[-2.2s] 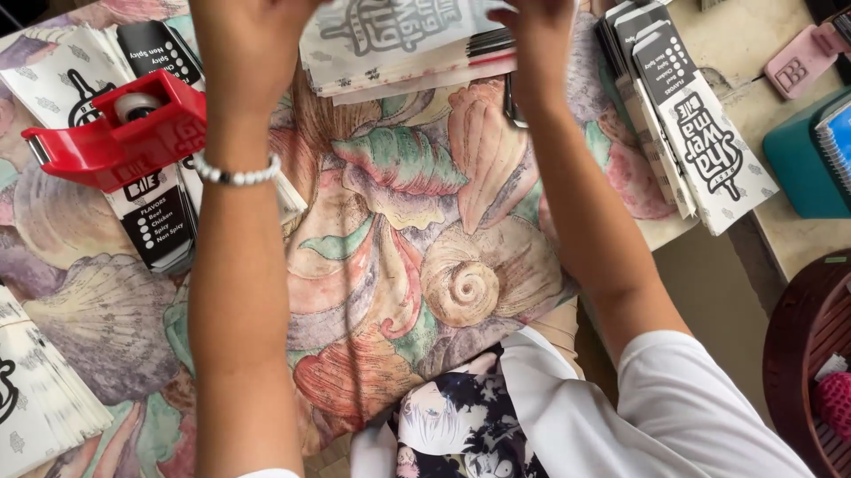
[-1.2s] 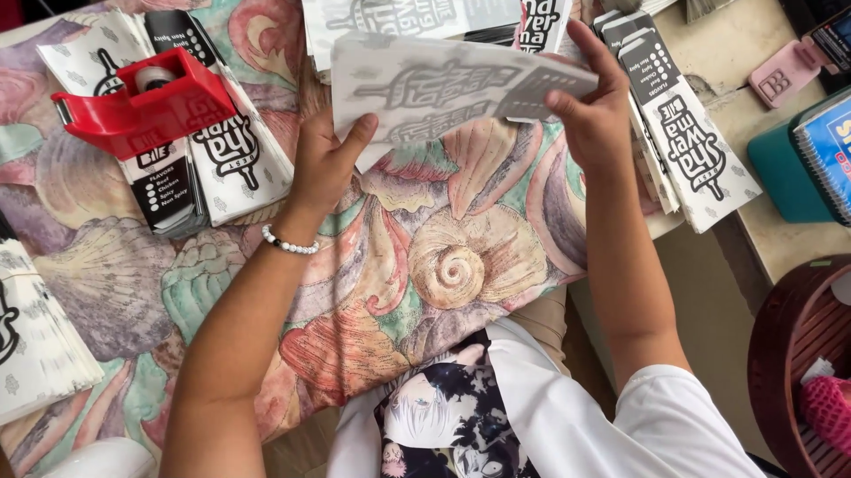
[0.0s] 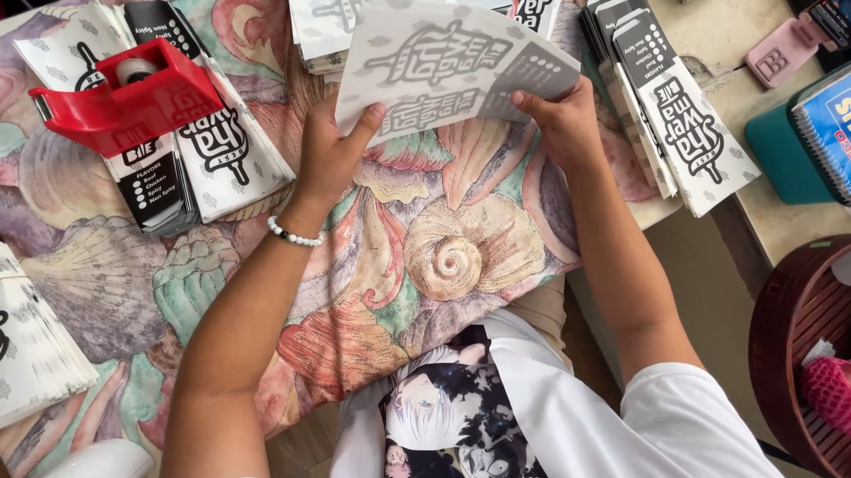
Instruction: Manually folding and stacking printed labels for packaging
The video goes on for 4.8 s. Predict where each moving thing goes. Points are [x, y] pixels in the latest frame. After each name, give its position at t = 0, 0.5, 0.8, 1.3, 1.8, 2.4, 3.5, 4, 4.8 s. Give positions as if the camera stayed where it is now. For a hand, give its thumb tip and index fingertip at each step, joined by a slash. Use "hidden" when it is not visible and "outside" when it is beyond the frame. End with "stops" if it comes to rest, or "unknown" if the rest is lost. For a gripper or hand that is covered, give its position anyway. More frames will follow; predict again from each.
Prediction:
black and white printed shawarma wrapper: [449, 74] [444, 79] [431, 85] [430, 81] [473, 181] [466, 220] [463, 223] [465, 222] [477, 221]
left hand: [381, 107]/[384, 89] [370, 108]/[378, 91] [368, 110]/[373, 90] [369, 108]/[376, 92] [307, 150]/[365, 139] [394, 147]/[397, 146] [396, 147]/[397, 158] [375, 141]/[364, 153] [415, 174]/[425, 157]
right hand: [513, 98]/[519, 69] [563, 35]/outside [477, 45]/[486, 13] [483, 35]/[486, 30] [502, 101]/[500, 99] [466, 152]/[462, 152] [476, 164]/[449, 159] [475, 160]/[426, 151] [532, 156]/[516, 162]

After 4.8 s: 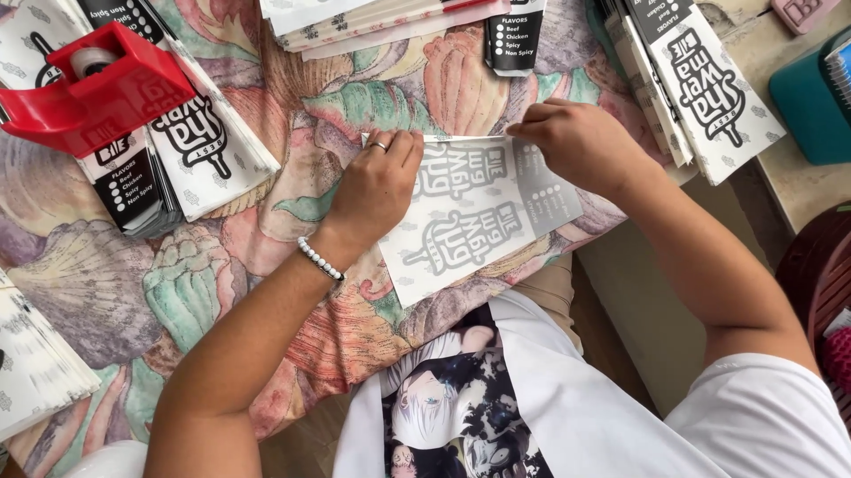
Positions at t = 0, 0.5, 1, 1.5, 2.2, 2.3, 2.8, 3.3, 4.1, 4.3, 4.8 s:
black and white printed shawarma wrapper: [476, 206] [478, 208] [475, 208] [476, 209] [466, 210] [465, 213] [464, 225] [464, 214] [515, 109] [517, 105] [510, 111]
left hand: [408, 159]/[418, 139] [407, 164]/[418, 140] [416, 162]/[444, 142] [416, 166]/[447, 140] [408, 151]/[417, 148] [392, 148]/[402, 147] [409, 166]/[419, 140] [472, 178]/[453, 134] [475, 133]/[455, 127] [457, 134]/[448, 117] [454, 143]/[451, 126]
right hand: [533, 133]/[515, 140] [542, 145]/[505, 141] [538, 149]/[488, 142] [566, 162]/[563, 153] [490, 161]/[480, 147] [525, 164]/[515, 144] [445, 165]/[443, 158] [538, 151]/[534, 148] [550, 137]/[573, 76] [560, 101]/[547, 81] [529, 136]/[532, 107]

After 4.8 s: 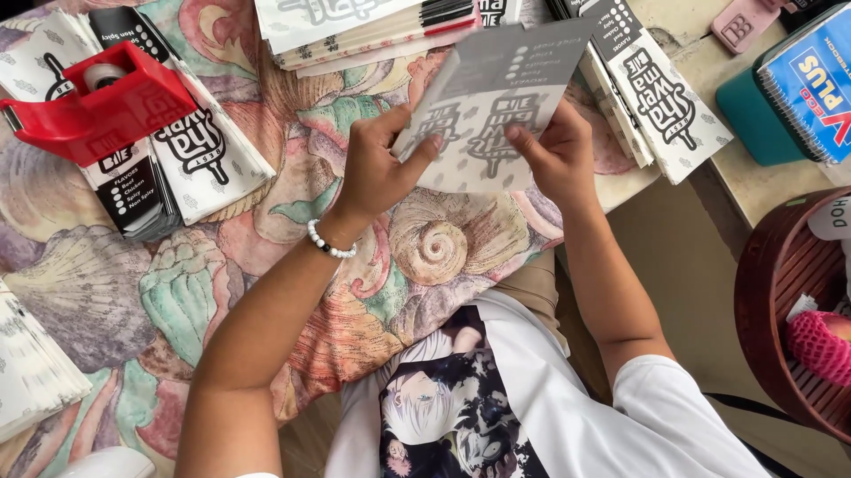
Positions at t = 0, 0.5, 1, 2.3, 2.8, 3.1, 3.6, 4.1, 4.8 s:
black and white printed shawarma wrapper: [492, 109] [493, 90] [480, 106] [521, 163] [481, 166] [474, 147] [487, 165] [476, 178] [472, 173]
left hand: [443, 137]/[440, 124] [447, 136]/[433, 115] [432, 117]/[427, 133] [374, 107]/[395, 72] [380, 163]/[378, 151] [371, 167]/[375, 157] [394, 216]/[401, 214] [391, 219]/[397, 217] [396, 223]/[396, 221]
right hand: [509, 132]/[512, 107] [535, 107]/[534, 85] [493, 121]/[503, 112] [543, 134]/[568, 115] [455, 131]/[469, 128] [448, 187]/[448, 190] [444, 234]/[439, 225] [437, 225]/[434, 224] [442, 212]/[441, 213]

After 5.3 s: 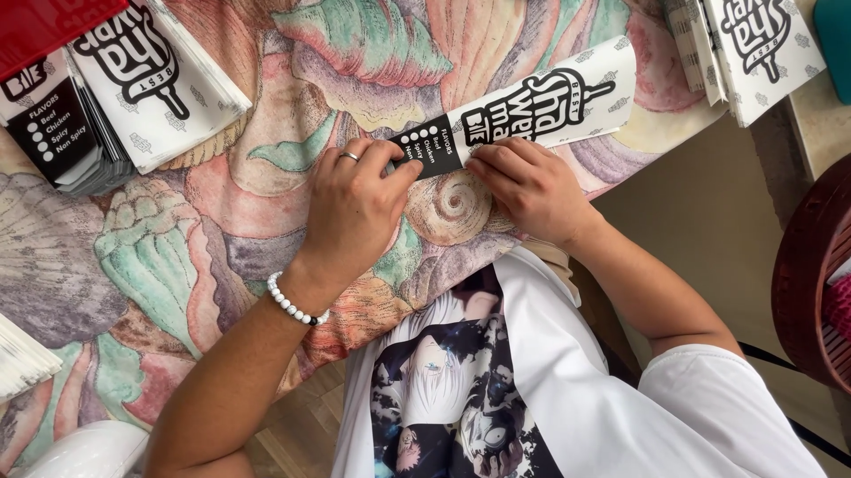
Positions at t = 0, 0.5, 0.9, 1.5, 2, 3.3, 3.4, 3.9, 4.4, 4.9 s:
left hand: [402, 174]/[411, 169] [422, 185]/[431, 178] [414, 173]/[431, 177] [414, 174]/[433, 174] [414, 169]/[439, 160] [407, 169]/[426, 155] [403, 169]/[425, 156] [401, 168]/[423, 154] [423, 177]/[442, 161] [414, 180]/[441, 159]
right hand: [475, 167]/[471, 166] [505, 167]/[502, 157] [531, 159]/[526, 153] [566, 141]/[560, 141] [524, 151]/[519, 152] [564, 142]/[559, 137] [562, 142]/[559, 138] [566, 137]/[562, 139] [575, 136]/[562, 138] [591, 134]/[571, 134]

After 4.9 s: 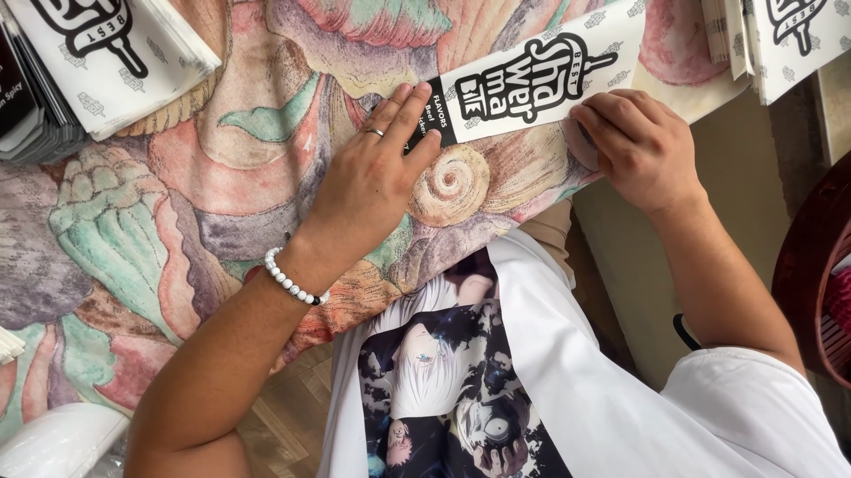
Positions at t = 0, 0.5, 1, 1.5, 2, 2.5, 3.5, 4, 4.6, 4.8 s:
left hand: [404, 155]/[435, 133] [392, 161]/[426, 150] [410, 164]/[433, 146] [401, 163]/[435, 138] [406, 166]/[468, 130] [411, 151]/[443, 129] [392, 136]/[409, 100] [389, 137]/[419, 87] [406, 140]/[419, 89] [424, 172]/[443, 93]
right hand: [599, 109]/[578, 108] [597, 116]/[576, 112] [457, 108]/[439, 75] [593, 9]/[578, 11] [511, 116]/[517, 87] [575, 134]/[584, 113] [494, 101]/[457, 73] [612, 39]/outside [582, 46]/[548, 21] [617, 46]/[604, 14]

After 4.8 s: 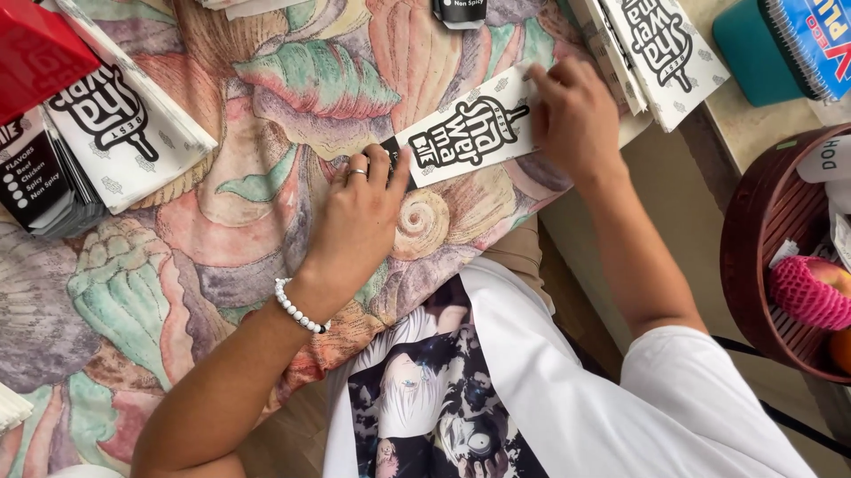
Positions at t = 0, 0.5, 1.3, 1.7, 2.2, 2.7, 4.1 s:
black and white printed shawarma wrapper: [455, 138] [455, 132] [450, 132] [452, 130] [450, 135] [446, 138] [420, 98]
left hand: [393, 212]/[400, 145] [389, 191]/[412, 164] [395, 210]/[425, 187] [391, 209]/[422, 189] [371, 201]/[400, 187] [357, 202]/[401, 180] [323, 90]/[310, 103]
right hand: [538, 97]/[523, 75] [517, 171]/[501, 159] [557, 162]/[538, 151] [477, 180]/[460, 177] [541, 153]/[520, 146] [492, 113]/[461, 97] [636, 40]/[630, 41]

